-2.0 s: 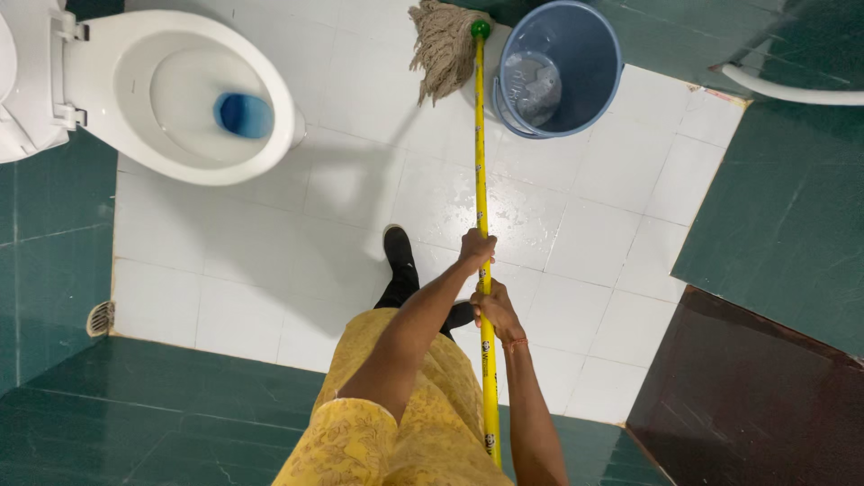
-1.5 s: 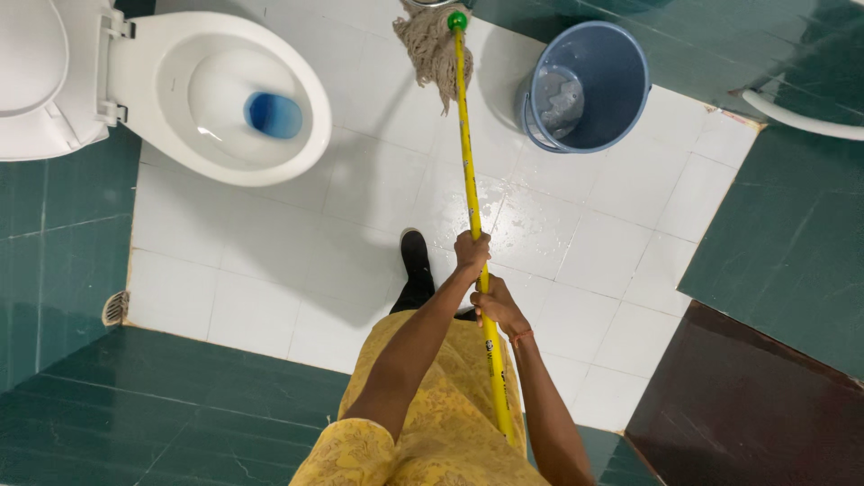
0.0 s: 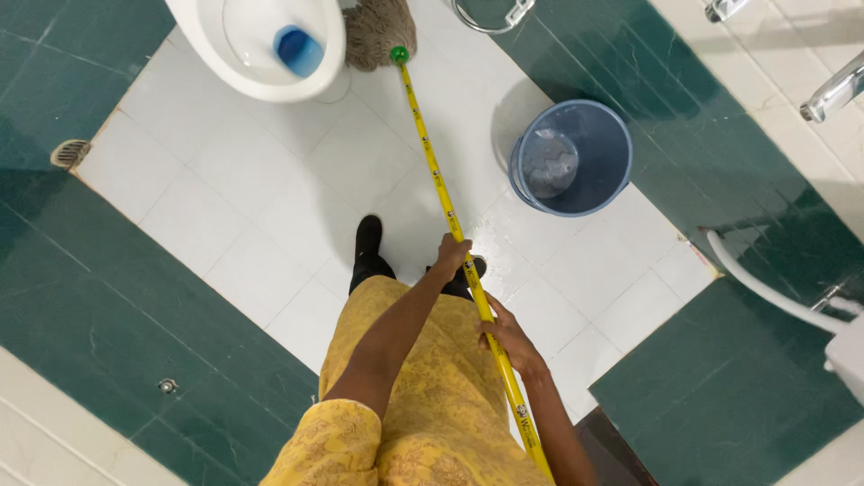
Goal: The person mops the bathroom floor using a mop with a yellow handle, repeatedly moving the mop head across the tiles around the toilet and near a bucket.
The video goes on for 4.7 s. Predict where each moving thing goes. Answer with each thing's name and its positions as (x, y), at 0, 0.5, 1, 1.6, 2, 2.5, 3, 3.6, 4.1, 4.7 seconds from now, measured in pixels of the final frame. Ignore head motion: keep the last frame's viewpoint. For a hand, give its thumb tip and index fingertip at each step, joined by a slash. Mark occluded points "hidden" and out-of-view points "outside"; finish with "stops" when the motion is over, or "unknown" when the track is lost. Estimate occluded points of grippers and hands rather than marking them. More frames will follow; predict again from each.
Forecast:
string mop with yellow handle: (445, 203) (449, 166) (405, 33) (416, 39) (408, 22) outside (401, 27) (394, 22) (411, 51) (380, 35)
left hand: (472, 240)/(460, 239) (483, 206)/(478, 209) (440, 75)/(452, 86) (484, 115)/(488, 127) (459, 86)/(467, 101) (432, 42)/(443, 57) (466, 95)/(476, 110) (456, 87)/(463, 103) (481, 117)/(487, 130) (429, 87)/(436, 102)
right hand: (475, 325)/(481, 294) (476, 263)/(482, 223) (434, 103)/(429, 77) (470, 138)/(469, 105) (446, 103)/(446, 74) (417, 51)/(417, 15) (455, 102)/(453, 69) (448, 104)/(444, 70) (466, 128)/(465, 95) (415, 101)/(413, 77)

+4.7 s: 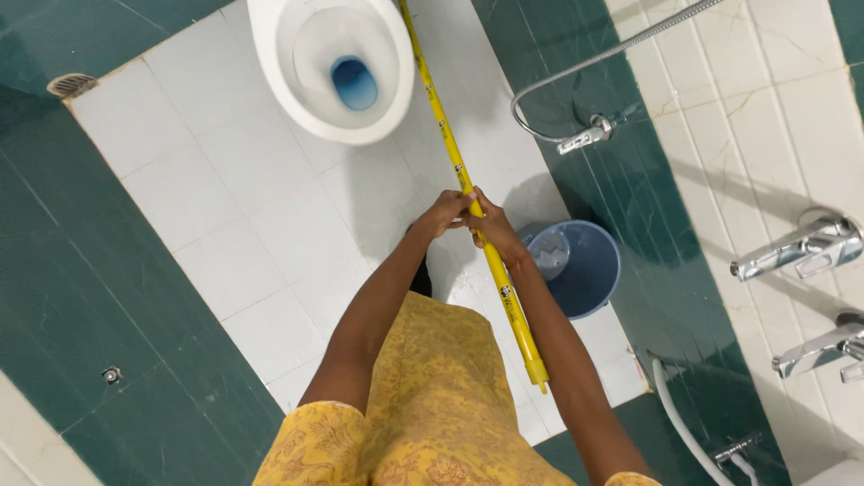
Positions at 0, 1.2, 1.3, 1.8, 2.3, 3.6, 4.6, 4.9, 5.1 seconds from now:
string mop with yellow handle: (448, 138) (458, 317) (449, 327) (400, 401) (317, 448) (361, 344) (377, 297) (333, 300) (297, 305)
left hand: (473, 192)/(474, 204) (487, 328)/(488, 336) (482, 340)/(482, 348) (437, 402)/(439, 409) (372, 423)/(378, 428) (422, 343)/(409, 347) (423, 340)/(424, 341) (378, 342)/(379, 342) (348, 338)/(352, 339)
right hand: (463, 216)/(466, 188) (482, 421)/(482, 370) (475, 432)/(476, 379) outside/(427, 450) outside (439, 412)/(440, 409) (412, 395)/(414, 397) (364, 399)/(365, 404) (332, 396)/(335, 403)

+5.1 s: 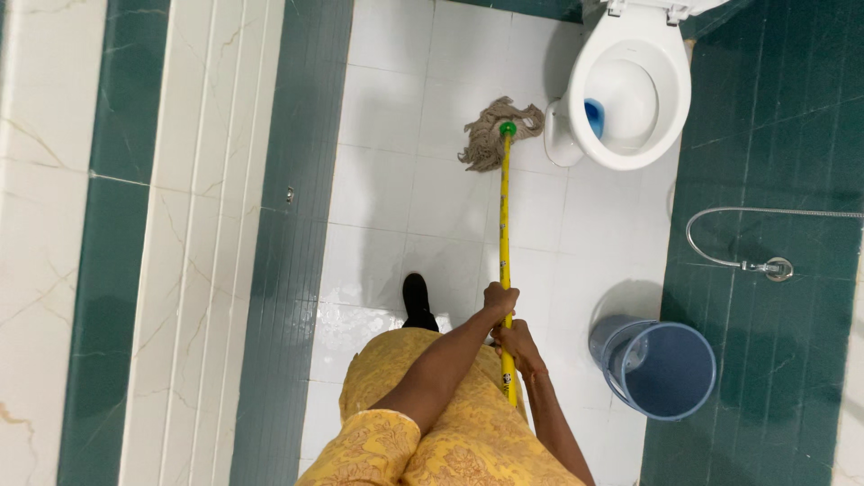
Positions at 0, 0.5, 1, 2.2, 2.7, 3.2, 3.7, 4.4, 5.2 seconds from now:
string mop with yellow handle: (505, 236) (423, 217) (414, 215) (570, 199) (489, 193) (403, 232) (456, 257) (594, 325) (486, 342)
left hand: (514, 292)/(508, 296) (455, 262)/(455, 270) (452, 260)/(451, 266) (585, 262)/(571, 262) (517, 248)/(508, 253) (449, 272)/(450, 279) (490, 303)/(485, 305) (598, 384)/(586, 377) (510, 387)/(508, 387)
right hand: (495, 327)/(494, 334) (448, 307)/(452, 310) (447, 306)/(451, 307) (569, 293)/(572, 289) (503, 285)/(506, 285) (442, 316)/(448, 319) (487, 351)/(491, 353) (586, 428)/(590, 427) (494, 439)/(494, 440)

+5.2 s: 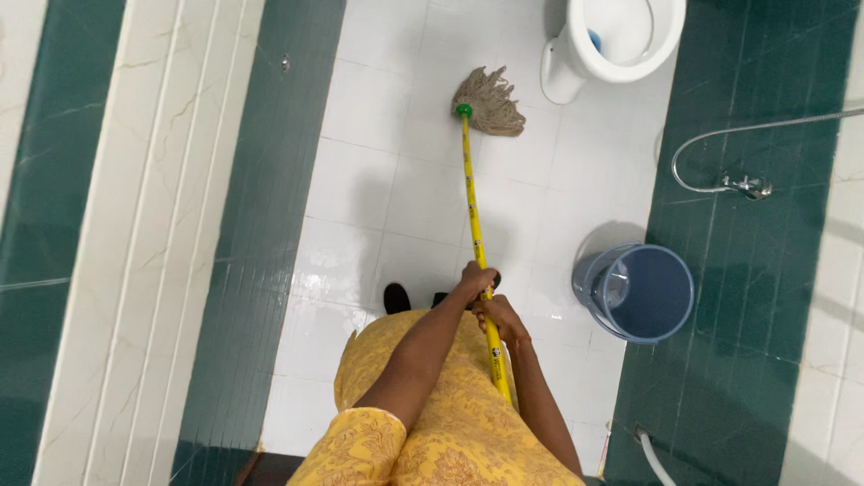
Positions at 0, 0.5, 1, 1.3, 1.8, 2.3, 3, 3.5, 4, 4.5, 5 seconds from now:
string mop with yellow handle: (474, 219) (377, 242) (400, 252) (463, 255) (599, 281) (605, 293) (454, 291) (385, 315) (413, 328) (530, 338) (592, 365)
left hand: (494, 271)/(492, 275) (421, 282)/(423, 287) (440, 297)/(438, 302) (489, 300)/(473, 298) (598, 334)/(577, 325) (603, 352)/(580, 342) (484, 334)/(466, 330) (432, 346)/(430, 349) (454, 364)/(451, 365) (545, 384)/(529, 377) (598, 426)/(574, 410)
right hand: (476, 308)/(475, 310) (415, 327)/(420, 327) (435, 343)/(436, 346) (496, 359)/(501, 358) (596, 381)/(598, 380) (590, 395)/(592, 394) (478, 393)/(481, 392) (434, 411)/(438, 410) (463, 430)/(466, 436) (553, 454)/(559, 456) (586, 480)/(588, 477)

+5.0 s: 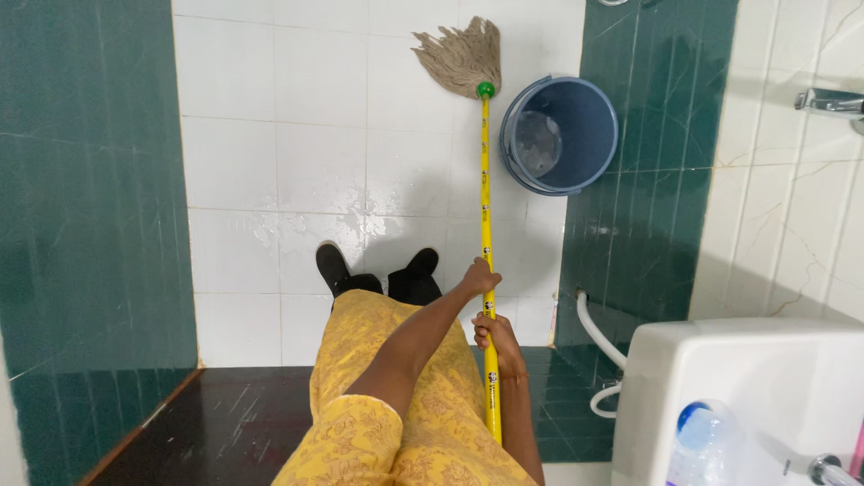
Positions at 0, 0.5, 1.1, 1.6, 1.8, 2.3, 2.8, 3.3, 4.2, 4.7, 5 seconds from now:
string mop with yellow handle: (485, 209) (434, 210) (283, 222) (257, 244) (287, 241) (409, 208) (459, 226) (390, 215) (260, 258) (353, 240) (432, 231)
left hand: (501, 275)/(480, 266) (455, 274)/(437, 267) (338, 263)/(329, 263) (320, 280)/(324, 285) (344, 276)/(334, 279) (436, 257)/(421, 256) (473, 290)/(454, 280) (417, 279)/(406, 276) (323, 288)/(326, 294) (404, 285)/(399, 290) (475, 295)/(456, 292)
right hand: (475, 322)/(479, 320) (419, 321)/(425, 324) (318, 320)/(324, 322) (312, 345)/(319, 347) (333, 354)/(338, 355) (416, 326)/(419, 329) (439, 345)/(441, 347) (386, 338)/(388, 341) (304, 340)/(310, 341) (397, 334)/(400, 337) (457, 342)/(456, 342)

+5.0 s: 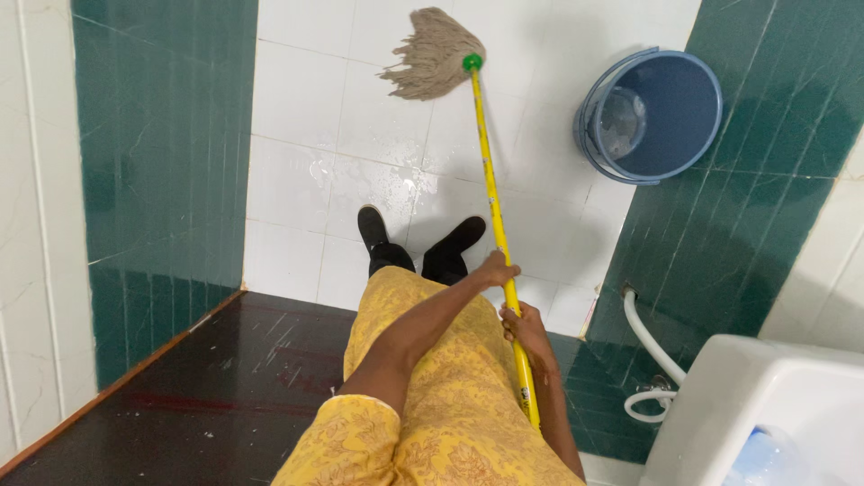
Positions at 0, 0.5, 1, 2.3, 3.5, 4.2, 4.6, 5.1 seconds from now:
string mop with yellow handle: (491, 193) (534, 182) (510, 134) (401, 79) (507, 23) (399, 209) (393, 254) (414, 193)
left hand: (523, 268)/(503, 261) (554, 252)/(535, 251) (528, 211)/(513, 211) (467, 105)/(471, 117) (580, 47)/(569, 66) (453, 191)/(454, 201) (445, 229)/(451, 231) (467, 162)/(472, 167)
right hand: (499, 310)/(498, 310) (521, 286)/(523, 285) (488, 237)/(492, 239) (490, 147)/(488, 140) (583, 96)/(587, 98) (487, 232)/(491, 227) (483, 252)/(481, 238) (519, 177)/(516, 170)

